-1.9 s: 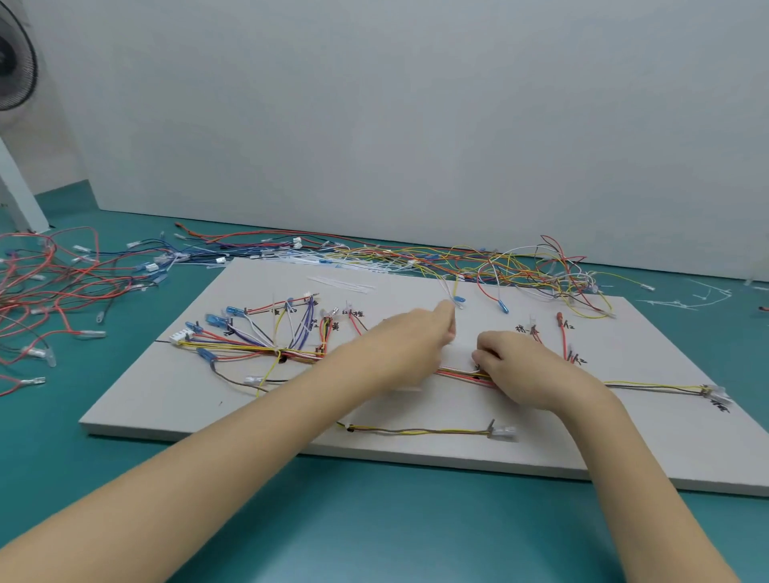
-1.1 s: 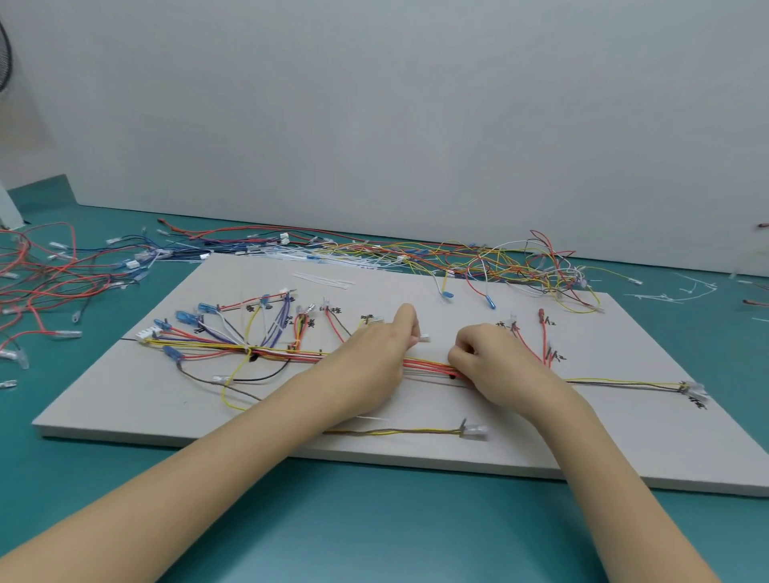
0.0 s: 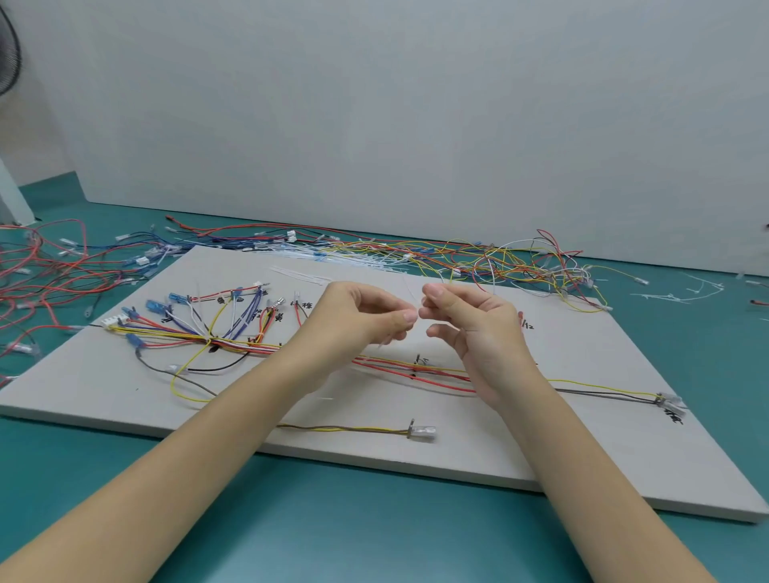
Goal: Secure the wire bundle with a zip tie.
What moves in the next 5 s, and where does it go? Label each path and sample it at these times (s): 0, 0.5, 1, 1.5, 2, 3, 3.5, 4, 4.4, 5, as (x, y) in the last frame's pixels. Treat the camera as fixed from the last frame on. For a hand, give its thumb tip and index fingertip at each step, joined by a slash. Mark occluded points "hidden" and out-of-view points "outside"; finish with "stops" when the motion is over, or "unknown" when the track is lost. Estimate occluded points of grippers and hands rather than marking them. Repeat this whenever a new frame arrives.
white zip tie: (419, 309) (431, 279) (407, 333) (405, 350) (407, 355) (421, 349) (410, 345) (408, 341) (418, 344) (419, 352)
left hand: (414, 315)/(414, 315) (389, 381)/(386, 361) (390, 363)/(394, 360) (417, 399)/(408, 376) (411, 377)/(405, 380) (420, 363)/(418, 351) (412, 353)/(401, 347) (413, 350)/(402, 343) (421, 343)/(422, 345) (420, 362)/(417, 367)
right hand: (430, 287)/(423, 289) (452, 277)/(451, 277) (403, 338)/(401, 328) (408, 329)/(407, 324) (409, 330)/(408, 328) (414, 335)/(407, 339) (414, 337)/(408, 341) (412, 334)/(406, 344) (409, 336)/(411, 346) (426, 307)/(430, 319)

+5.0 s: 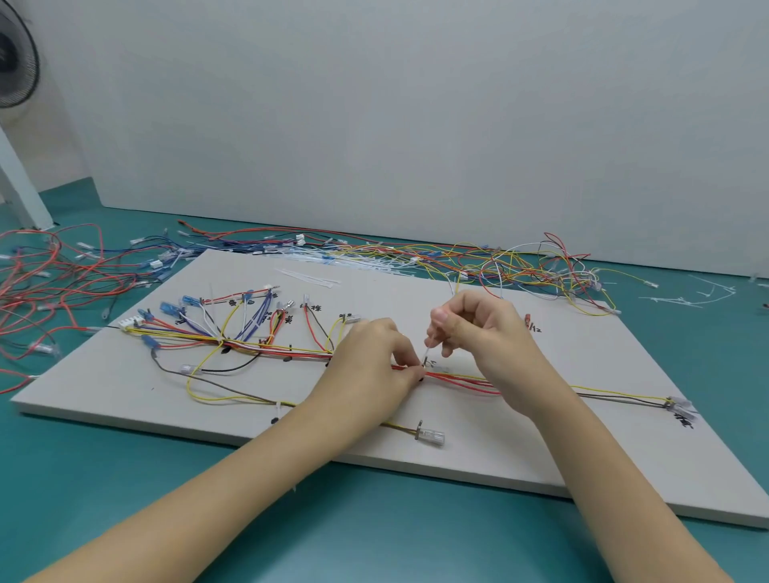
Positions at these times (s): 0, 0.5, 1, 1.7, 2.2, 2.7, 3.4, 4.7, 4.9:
white zip tie: hidden hidden (328, 287) (337, 268) (468, 277) (474, 303) (534, 295) (503, 347) (505, 345)
left hand: (428, 364)/(425, 369) (399, 259)/(396, 274) (320, 281)/(325, 285) (331, 265)/(333, 270) (463, 269)/(463, 275) (473, 308)/(466, 313) (493, 384)/(487, 382) (522, 418)/(515, 396) (524, 416)/(511, 404)
right hand: (434, 310)/(438, 322) (463, 283)/(447, 303) (458, 308)/(440, 317) (459, 310)/(443, 319) (478, 267)/(463, 279) (477, 286)/(468, 296) (549, 294)/(544, 298) (504, 349)/(501, 348) (507, 351)/(501, 349)

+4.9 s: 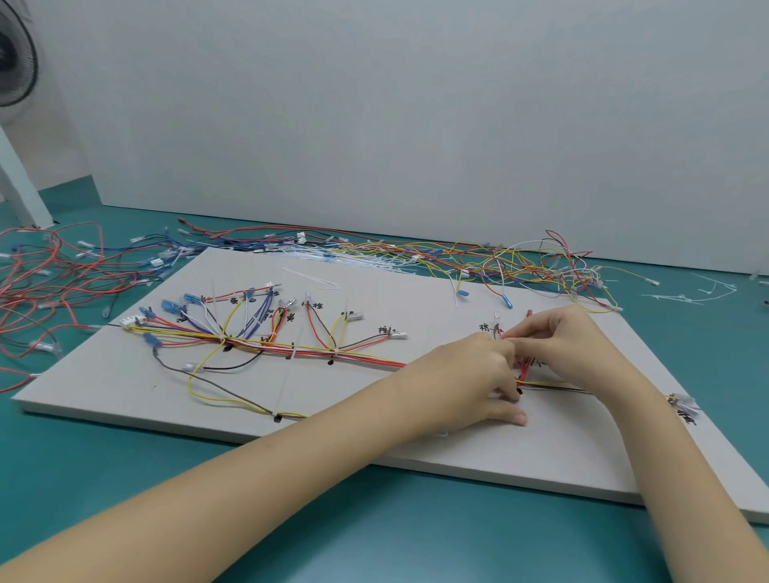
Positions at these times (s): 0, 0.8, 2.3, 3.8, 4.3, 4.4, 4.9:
white zip tie: (507, 343) hidden (515, 358) (516, 365) stops
left hand: (528, 413)/(514, 402) (503, 379)/(508, 396) (516, 364)/(511, 383) (514, 360)/(513, 379) (519, 352)/(514, 345) (518, 353)/(515, 342) (519, 354)/(512, 350)
right hand: (509, 348)/(504, 347) (514, 354)/(499, 349) (519, 349)/(516, 362) (515, 361)/(515, 369) (509, 337)/(515, 355) (507, 337)/(515, 354) (506, 331)/(518, 351)

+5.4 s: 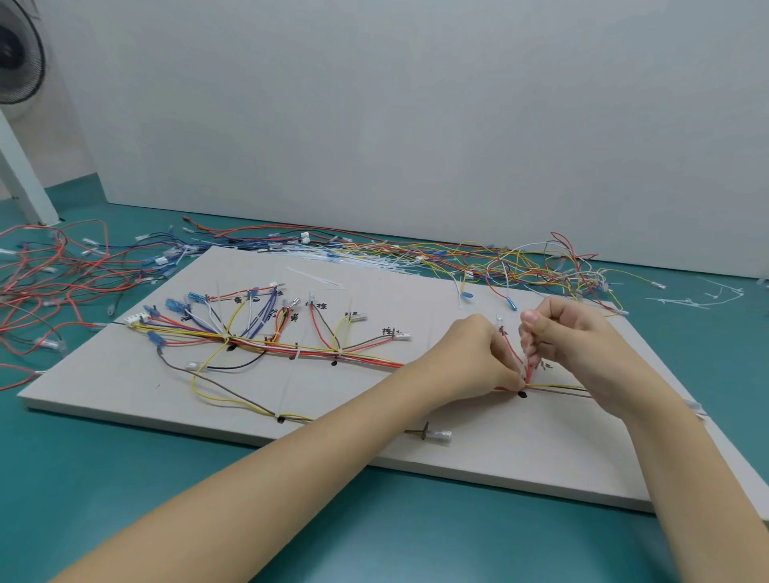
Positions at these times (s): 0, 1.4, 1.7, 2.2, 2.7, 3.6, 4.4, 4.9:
multicolored wire harness: (373, 362) (374, 357) (377, 333) (379, 351) (377, 327) (367, 348) (384, 281) (449, 253)
white zip tie: (525, 367) (523, 343) (523, 343) (523, 343) (523, 343) (523, 343) (523, 343) hidden
left hand: (520, 380)/(518, 377) (318, 353)/(313, 349) (314, 339)/(310, 340) (309, 350)/(305, 332) (305, 323)/(304, 319) (231, 339)/(233, 339) (242, 209)/(251, 195) (418, 262)/(420, 268)
right hand: (521, 313)/(530, 331) (519, 363)/(514, 368) (524, 336)/(518, 341) (555, 363)/(549, 338) (566, 306)/(546, 300) (404, 341)/(391, 339) (419, 302)/(407, 298) (407, 266)/(450, 320)

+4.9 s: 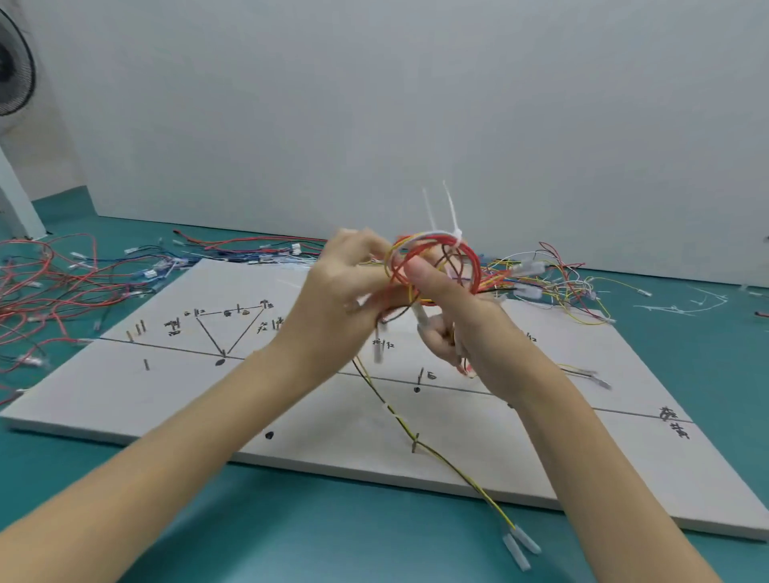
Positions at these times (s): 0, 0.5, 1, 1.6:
multicolored wire harness: (435, 267) (513, 281) (588, 341) (641, 326)
left hand: (405, 275)/(407, 281) (357, 293)/(338, 252) (347, 332)/(346, 333) (334, 344)/(327, 345)
right hand: (393, 281)/(436, 333) (509, 287)/(489, 275) (585, 274)/(680, 253) (575, 345)/(558, 338)

